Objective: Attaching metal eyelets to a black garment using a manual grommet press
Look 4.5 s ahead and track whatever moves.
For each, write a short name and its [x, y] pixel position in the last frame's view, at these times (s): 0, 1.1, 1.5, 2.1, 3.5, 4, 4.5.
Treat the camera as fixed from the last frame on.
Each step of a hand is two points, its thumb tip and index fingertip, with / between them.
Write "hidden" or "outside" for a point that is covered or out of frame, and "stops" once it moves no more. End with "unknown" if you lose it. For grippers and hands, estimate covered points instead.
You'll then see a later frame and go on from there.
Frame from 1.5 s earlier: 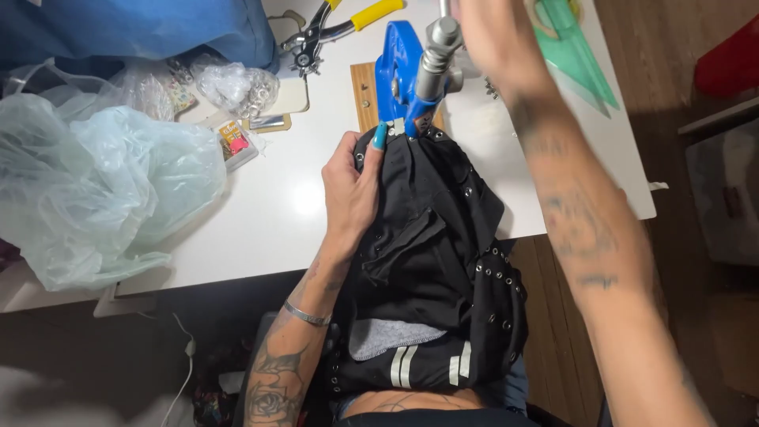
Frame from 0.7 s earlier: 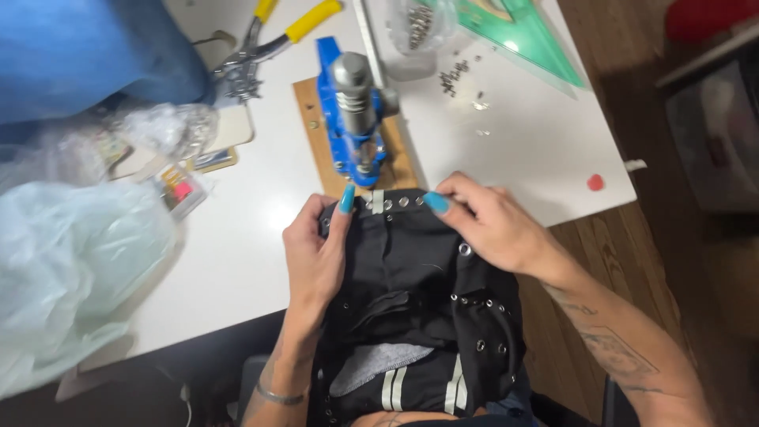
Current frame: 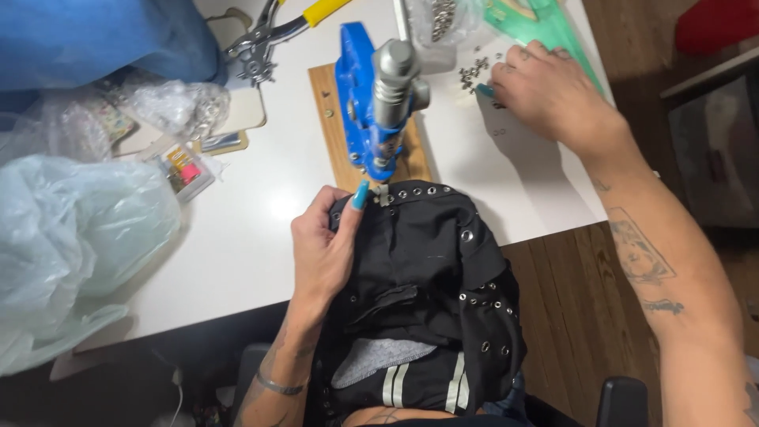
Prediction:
black garment with eyelets: [417, 297] [405, 310] [415, 296] [407, 283] [422, 268] [422, 269] [407, 275]
left hand: [358, 197]/[354, 217] [358, 208]/[359, 216] [355, 176]/[361, 192] [345, 138]/[349, 159] [355, 141]/[344, 170] [353, 144]/[345, 158] [345, 148]/[340, 161]
right hand: [499, 89]/[510, 91] [415, 179]/[407, 155] [435, 159]/[438, 161] [413, 124]/[421, 128] [513, 184]/[513, 148] [518, 241]/[512, 222] [455, 180]/[453, 176]

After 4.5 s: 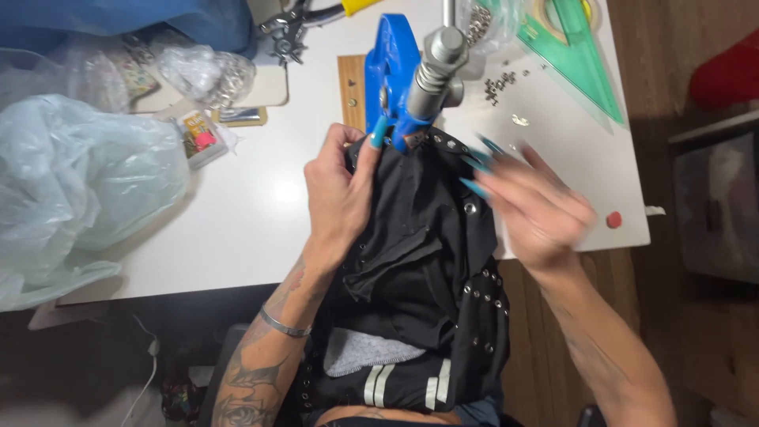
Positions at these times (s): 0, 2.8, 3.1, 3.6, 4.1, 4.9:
black garment with eyelets: [415, 273] [415, 279] [424, 280] [434, 289] [450, 362] [441, 405]
metal grommet press lever: [449, 14] hidden outside outside hidden hidden
left hand: [373, 136]/[365, 150] [372, 135]/[367, 147] [374, 131]/[371, 145] [370, 129]/[367, 146] [403, 424]/[402, 415] outside

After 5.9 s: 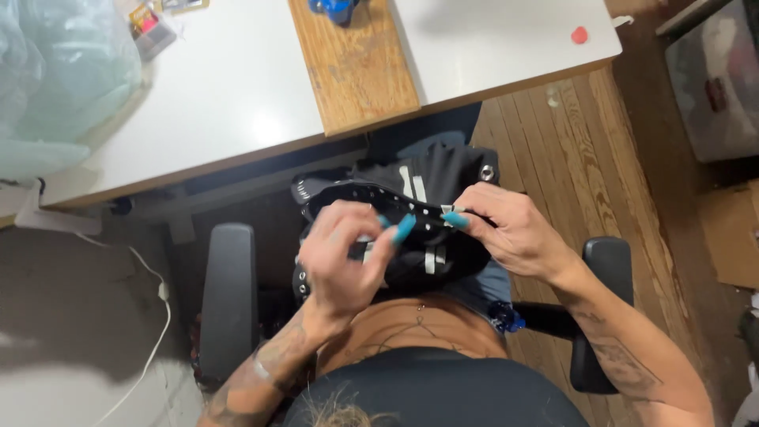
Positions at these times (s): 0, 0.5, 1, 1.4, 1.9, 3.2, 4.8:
black garment with eyelets: [409, 219] [404, 217] [402, 213] [399, 216] [398, 217] [397, 234] [385, 234]
short piece of masking tape: hidden [437, 213] [436, 224] [435, 234] [442, 233] [443, 195] hidden
left hand: [400, 221]/[388, 221] [425, 236]/[427, 217] [424, 247]/[433, 245] [418, 250]/[426, 247] [423, 251]/[434, 250] [375, 304]/[401, 301] [346, 164]/[342, 168]
right hand: [451, 215]/[447, 221] [463, 226]/[475, 202] [444, 235]/[444, 230] [457, 234]/[460, 219] [457, 263]/[471, 239] [462, 186]/[480, 207] [418, 140]/[419, 119]

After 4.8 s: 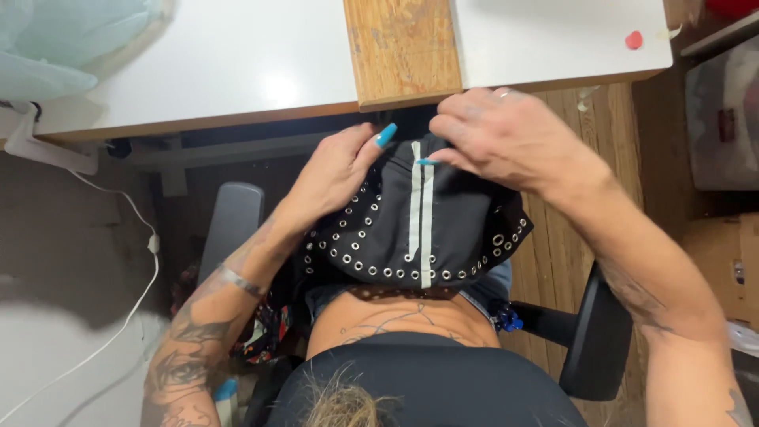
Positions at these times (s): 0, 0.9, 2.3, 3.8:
black garment with eyelets: [413, 219] [405, 221] [399, 232] [414, 217]
long masking tape strip: [415, 202] [421, 219] [417, 220] [448, 306]
left hand: [386, 140]/[378, 143] [399, 142]/[404, 160] [419, 147]/[419, 175] [405, 142]/[394, 145]
right hand: [464, 127]/[470, 105] [423, 158]/[424, 149] [449, 198]/[452, 179] [494, 368]/[513, 359]

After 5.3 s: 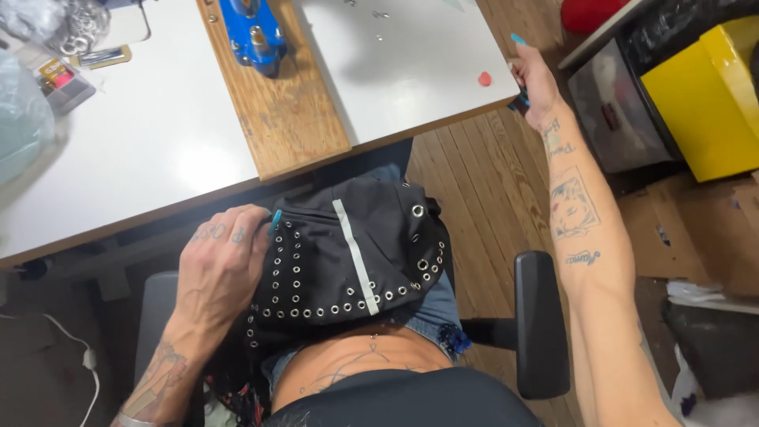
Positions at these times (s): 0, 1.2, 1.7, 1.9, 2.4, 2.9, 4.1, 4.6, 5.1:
black garment with eyelets: [350, 261] [349, 251] [336, 244] [346, 246] [330, 257] [325, 256] [330, 261] stops
long masking tape strip: [357, 256] [357, 256] [357, 256] [357, 256] [357, 256] [375, 275] [385, 294] stops
left hand: [267, 225]/[265, 219] [262, 236]/[259, 230] [295, 282]/[275, 252] [292, 234]/[279, 207] [323, 206]/[319, 222] [341, 233]/[355, 247] [354, 244]/[368, 262] stops
right hand: [517, 43]/[524, 79] [511, 35]/[514, 34] [573, 76]/[569, 89] [466, 176]/[470, 178] [365, 254]/[380, 260] [356, 252]/[370, 267] [377, 265]/[381, 272] [377, 264]/[383, 280] [376, 264]/[380, 283]

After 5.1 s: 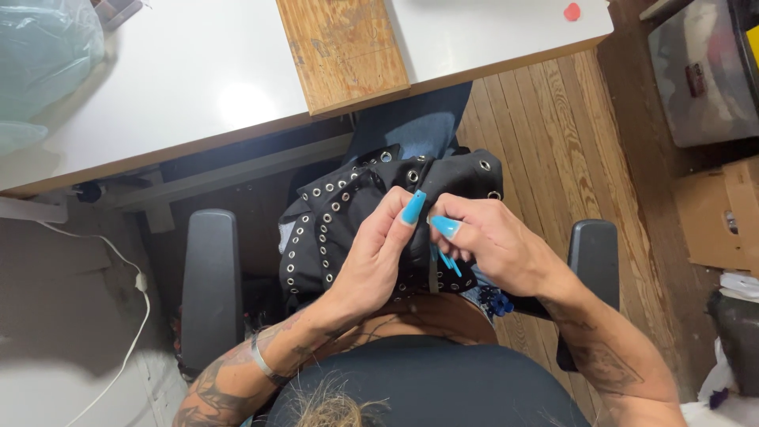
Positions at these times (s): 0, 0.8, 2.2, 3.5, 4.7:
long masking tape strip: [433, 256] [432, 256] [430, 256] [425, 201] [423, 214]
left hand: [419, 207]/[432, 230] [414, 207]/[430, 230] [408, 204]/[426, 225] [402, 236]/[401, 203] [434, 255]/[424, 267]
right hand: [439, 227]/[439, 248] [436, 229]/[435, 246] [430, 222]/[430, 243] [439, 205]/[438, 217] [455, 233]/[454, 236]

